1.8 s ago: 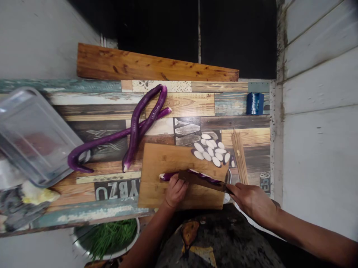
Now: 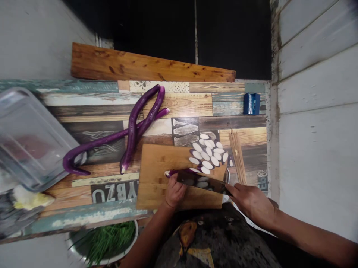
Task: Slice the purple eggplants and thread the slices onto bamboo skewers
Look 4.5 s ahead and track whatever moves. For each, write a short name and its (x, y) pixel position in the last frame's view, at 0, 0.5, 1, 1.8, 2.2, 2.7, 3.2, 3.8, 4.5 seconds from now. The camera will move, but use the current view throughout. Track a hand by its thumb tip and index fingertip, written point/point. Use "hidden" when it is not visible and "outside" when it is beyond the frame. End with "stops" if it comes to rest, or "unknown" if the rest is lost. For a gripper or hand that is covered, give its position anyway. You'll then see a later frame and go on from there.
cleaver knife: (201, 182) (195, 167) (199, 181) (193, 159) (198, 173) (198, 179) (183, 171) (191, 181) (171, 168)
left hand: (185, 185)/(188, 184) (186, 183)/(191, 178) (183, 184)/(187, 183) (184, 183)/(191, 177) (183, 178)/(188, 174) (181, 180)/(184, 181) (182, 179)/(186, 178) (176, 181)/(179, 180) (175, 180)/(181, 175)
right hand: (232, 195)/(228, 191) (208, 177)/(209, 176) (228, 191)/(226, 190) (212, 173)/(213, 172) (223, 185)/(223, 184) (226, 193)/(223, 190) (211, 183)/(211, 182) (221, 194)/(218, 191) (198, 178)/(200, 178)

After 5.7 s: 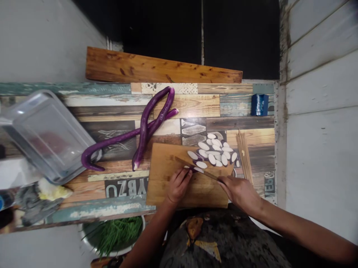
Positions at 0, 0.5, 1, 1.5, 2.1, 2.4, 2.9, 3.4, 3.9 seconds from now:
cleaver knife: (196, 167) (200, 180) (200, 180) (194, 173) (195, 176) (196, 176) (183, 157) (228, 142) (254, 145)
pile of eggplant slices: (215, 150) (215, 150) (215, 150) (215, 150) (215, 150) (215, 150) (215, 150) (215, 150) (224, 150)
left hand: (187, 179)/(193, 173) (187, 181)/(190, 180) (187, 181)/(190, 179) (186, 181)/(192, 177) (187, 181)/(192, 178) (186, 182)/(192, 179) (187, 180)/(193, 175) (197, 169)/(185, 152) (217, 155)/(207, 135)
right hand: (220, 184)/(220, 181) (229, 198)/(227, 195) (229, 197)/(226, 197) (216, 188)/(216, 187) (219, 192)/(219, 190) (220, 193)/(221, 193) (203, 173)/(204, 173) (249, 172)/(245, 175) (273, 174)/(265, 174)

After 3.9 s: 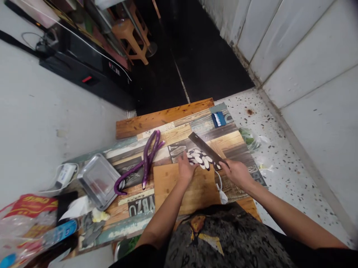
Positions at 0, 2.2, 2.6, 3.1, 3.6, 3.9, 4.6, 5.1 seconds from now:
cleaver knife: (205, 148) (219, 178) (205, 174) (208, 179) (204, 173) (204, 176) (202, 183) (203, 184)
long wavy purple eggplant: (152, 154) (160, 185) (168, 188) (174, 191) (173, 189) (173, 192) (171, 196) (171, 197)
left hand: (197, 164)/(185, 151) (169, 184)/(173, 174) (179, 190)/(180, 181) (196, 184)/(196, 177) (190, 179)/(195, 172) (193, 183)/(197, 177) (194, 187)/(197, 186) (194, 188)/(196, 187)
right hand: (221, 163)/(223, 166) (229, 185)/(221, 181) (222, 187)/(221, 185) (222, 189)/(222, 186) (223, 186)/(222, 183) (222, 187)/(221, 184) (227, 193)/(225, 189) (227, 193)/(226, 190)

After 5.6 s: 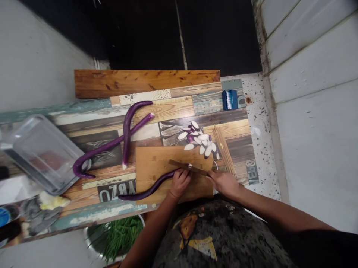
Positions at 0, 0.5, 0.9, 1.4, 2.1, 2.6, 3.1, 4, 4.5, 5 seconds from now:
cleaver knife: (186, 167) (198, 176) (191, 172) (191, 172) (194, 175) (193, 176) (194, 176) (183, 167) (191, 177) (182, 168)
long wavy purple eggplant: (156, 185) (156, 185) (155, 187) (155, 188) (152, 189) stops
left hand: (189, 178)/(193, 174) (187, 179)/(192, 176) (187, 179)/(192, 176) (186, 180)/(191, 177) (179, 181)/(183, 178) (179, 181)/(182, 180) (179, 181)/(183, 179) stops
right hand: (210, 178)/(211, 177) (221, 188)/(221, 187) (212, 182)/(214, 182) (214, 185)/(214, 182) (217, 187)/(217, 184) (218, 189)/(218, 186) (219, 190)/(219, 186) (202, 178)/(204, 177) (214, 188)/(216, 187) (200, 178)/(203, 178)

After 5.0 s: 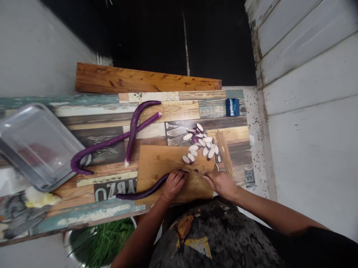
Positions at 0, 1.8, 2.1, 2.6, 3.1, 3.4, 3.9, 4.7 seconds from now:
cleaver knife: (186, 167) (192, 180) (175, 164) (187, 179) (176, 161) (184, 154) (188, 159) (192, 173)
long wavy purple eggplant: (153, 190) hidden (148, 192) (147, 193) (148, 193) (152, 189) (153, 183) (149, 183)
right hand: (204, 178)/(206, 178) (213, 190)/(213, 188) (196, 178)/(198, 177) (209, 188)/(210, 187) (192, 171)/(197, 173) (202, 165)/(206, 165) (205, 169)/(208, 170) (216, 185)/(215, 182)

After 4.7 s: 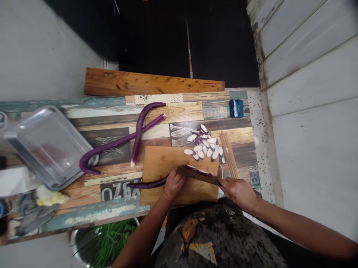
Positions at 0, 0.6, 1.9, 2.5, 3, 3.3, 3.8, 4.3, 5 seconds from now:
cleaver knife: (197, 174) (188, 162) (187, 163) (192, 175) (178, 170) (189, 153) (197, 170) (200, 171) (188, 157)
long wavy purple eggplant: (154, 184) (156, 183) (154, 183) (154, 184) (151, 184) (152, 184) (161, 173) stops
left hand: (183, 178)/(186, 177) (183, 178)/(188, 172) (181, 178)/(185, 173) (178, 180)/(181, 178) (178, 180)/(182, 175) (177, 177)/(183, 171) (184, 172)/(187, 172) (184, 173)/(188, 172) (182, 173)/(188, 166)
right hand: (221, 186)/(220, 183) (207, 174)/(209, 173) (204, 174)/(206, 173) (214, 183)/(215, 182) (200, 178)/(203, 177) (206, 165)/(210, 166) (220, 182)/(220, 180) (221, 182)/(223, 182) (205, 167)/(206, 167)

